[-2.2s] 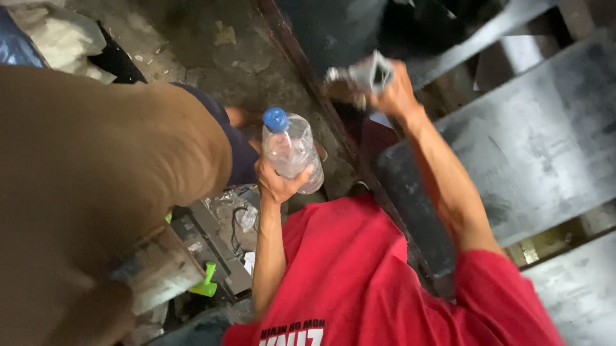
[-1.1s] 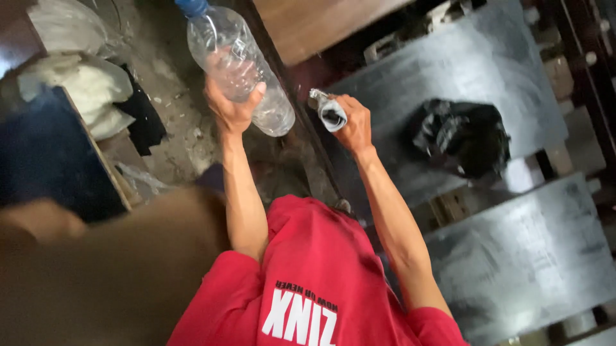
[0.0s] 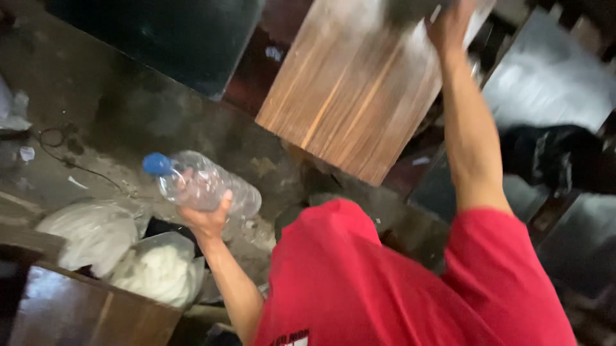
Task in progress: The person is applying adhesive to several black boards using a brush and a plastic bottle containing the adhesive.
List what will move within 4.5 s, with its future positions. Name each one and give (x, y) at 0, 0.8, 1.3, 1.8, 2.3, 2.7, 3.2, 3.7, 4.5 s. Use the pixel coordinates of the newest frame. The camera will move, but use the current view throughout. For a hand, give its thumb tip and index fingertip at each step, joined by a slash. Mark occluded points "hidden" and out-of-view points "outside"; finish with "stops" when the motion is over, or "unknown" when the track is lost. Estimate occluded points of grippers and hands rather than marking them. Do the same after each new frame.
clear plastic bottle with blue cap: (206, 185) (302, 109) (310, 84) (226, 76) (202, 67) (172, 42) (43, 14) (28, 25) (69, 15)
brush with grey-wrapped handle: (424, 10) (439, 96) (412, 137) (427, 47) (429, 68) (386, 80) (317, 131) (244, 125) (196, 114)
left hand: (233, 195)/(190, 181) (316, 121)/(313, 83) (318, 96)/(326, 64) (224, 99)/(232, 38) (202, 95)/(202, 40) (179, 72)/(179, 19) (52, 48)/outside (34, 30)/(51, 0) (74, 19)/outside
right hand: (413, 50)/(429, 34) (424, 90)/(425, 98) (404, 129)/(410, 134) (425, 46)/(423, 49) (412, 63)/(409, 75) (379, 72)/(379, 80) (319, 131)/(320, 132) (242, 120)/(238, 126) (193, 101)/(200, 109)

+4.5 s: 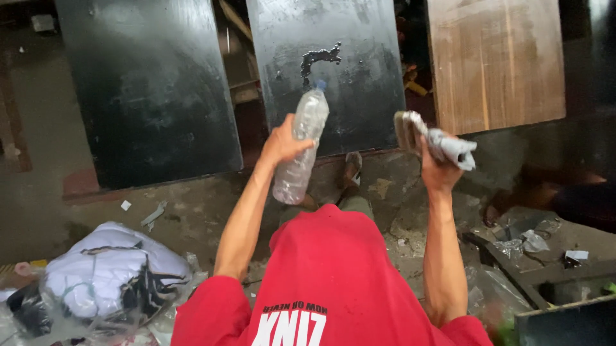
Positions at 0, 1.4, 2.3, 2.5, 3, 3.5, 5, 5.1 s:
clear plastic bottle with blue cap: (302, 144) (271, 186) (242, 203) (222, 214) (173, 210) (115, 169) (1, 174) (0, 179)
brush with grey-wrapped handle: (433, 140) (264, 67) (338, 125) (322, 139) (208, 102) (184, 106) (138, 113) (178, 119)
left hand: (313, 143)/(298, 121) (281, 197)/(258, 168) (257, 213)/(228, 192) (236, 218)/(206, 205) (179, 204)/(163, 187) (125, 165)/(116, 149) (6, 191)/outside (7, 194)/outside
right hand: (422, 135)/(436, 135) (275, 66)/(276, 62) (342, 128)/(342, 135) (315, 137)/(329, 143) (191, 102)/(205, 106) (173, 104)/(181, 111) (127, 117)/(138, 121) (164, 115)/(172, 119)

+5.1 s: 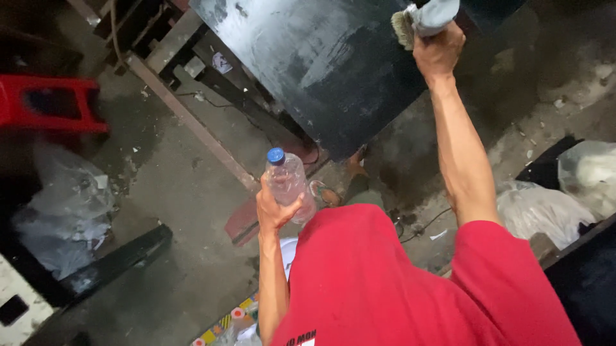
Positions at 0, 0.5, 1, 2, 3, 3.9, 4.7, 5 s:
clear plastic bottle with blue cap: (290, 186) (286, 194) (279, 182) (282, 167) (296, 192) (268, 222) (172, 238) (89, 231)
brush with grey-wrapped handle: (424, 19) (397, 85) (317, 72) outside (455, 216) (329, 190) (360, 170) (367, 239)
left hand: (302, 196)/(276, 170) (297, 202)/(271, 174) (292, 190)/(263, 174) (289, 168)/(254, 155) (307, 208)/(291, 179) (283, 229)/(240, 204) (194, 237)/(150, 229) (108, 243)/(65, 222)
right hand: (403, 28)/(410, 29) (391, 93)/(392, 95) (323, 74)/(329, 78) outside (448, 210)/(458, 221) (332, 199)/(335, 195) (349, 167)/(363, 169) (362, 224)/(378, 237)

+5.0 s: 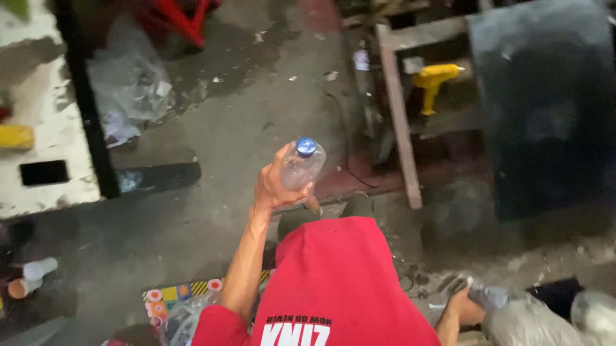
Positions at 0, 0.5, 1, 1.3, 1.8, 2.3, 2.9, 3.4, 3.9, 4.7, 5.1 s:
clear plastic bottle with blue cap: (302, 166) (238, 80) outside outside (315, 31) (303, 10) outside (295, 108) (315, 203) (455, 280) (506, 278)
brush with grey-wrapped handle: (470, 294) (367, 192) (316, 35) (315, 26) (336, 46) (315, 31) (244, 139) (232, 178) (219, 215) (363, 315) (455, 330)
left hand: (308, 186)/(290, 145) (251, 97)/(226, 62) outside outside (306, 30)/(316, 22) (297, 13)/(302, 1) outside (280, 107)/(310, 102) (300, 202)/(335, 206) (441, 285)/(474, 276) (505, 285)/(523, 272)
right hand: (472, 279)/(480, 298) (363, 200)/(371, 204) (318, 53)/(320, 41) (307, 27)/(320, 29) (338, 40)/(344, 42) (312, 33)/(318, 39) (243, 131)/(235, 139) unknown

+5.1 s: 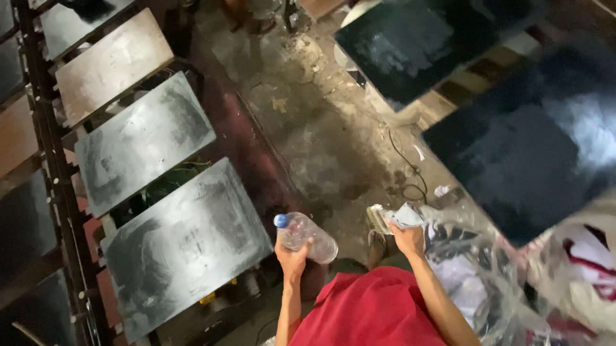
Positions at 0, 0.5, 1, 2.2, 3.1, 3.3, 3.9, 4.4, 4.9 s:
clear plastic bottle with blue cap: (307, 237) (246, 74) (249, 20) outside outside outside outside outside outside
brush with grey-wrapped handle: (395, 218) (360, 126) (318, 41) outside outside outside outside outside outside
left hand: (314, 236)/(296, 226) (244, 68)/(230, 66) (245, 1)/(245, 6) outside outside outside outside outside outside
right hand: (390, 216)/(405, 219) (352, 126)/(365, 124) (311, 40)/(326, 41) outside outside outside outside outside outside

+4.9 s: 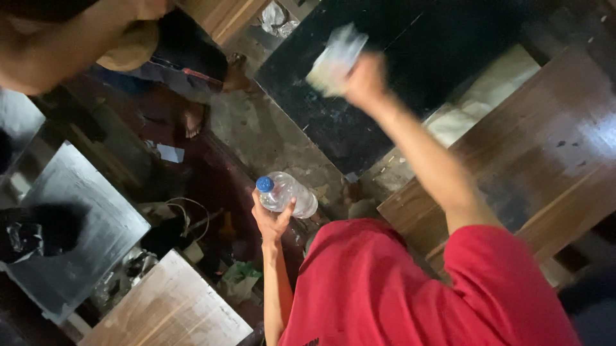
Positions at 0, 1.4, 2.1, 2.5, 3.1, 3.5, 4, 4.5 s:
clear plastic bottle with blue cap: (286, 195) (292, 194) (277, 204) (283, 202) (306, 164) (412, 102) (378, 60) (311, 124)
brush with grey-wrapped handle: (336, 61) (359, 166) (279, 102) (355, 100) (475, 98) (497, 163) (496, 181) (466, 114)
left hand: (294, 199)/(271, 188) (297, 201)/(276, 186) (285, 209)/(258, 195) (289, 206)/(269, 201) (311, 163)/(298, 145) (440, 73)/(429, 65) (404, 32)/(392, 29) (328, 117)/(328, 94)
right hand: (339, 66)/(343, 61) (354, 182)/(360, 167) (284, 95)/(285, 89) unknown

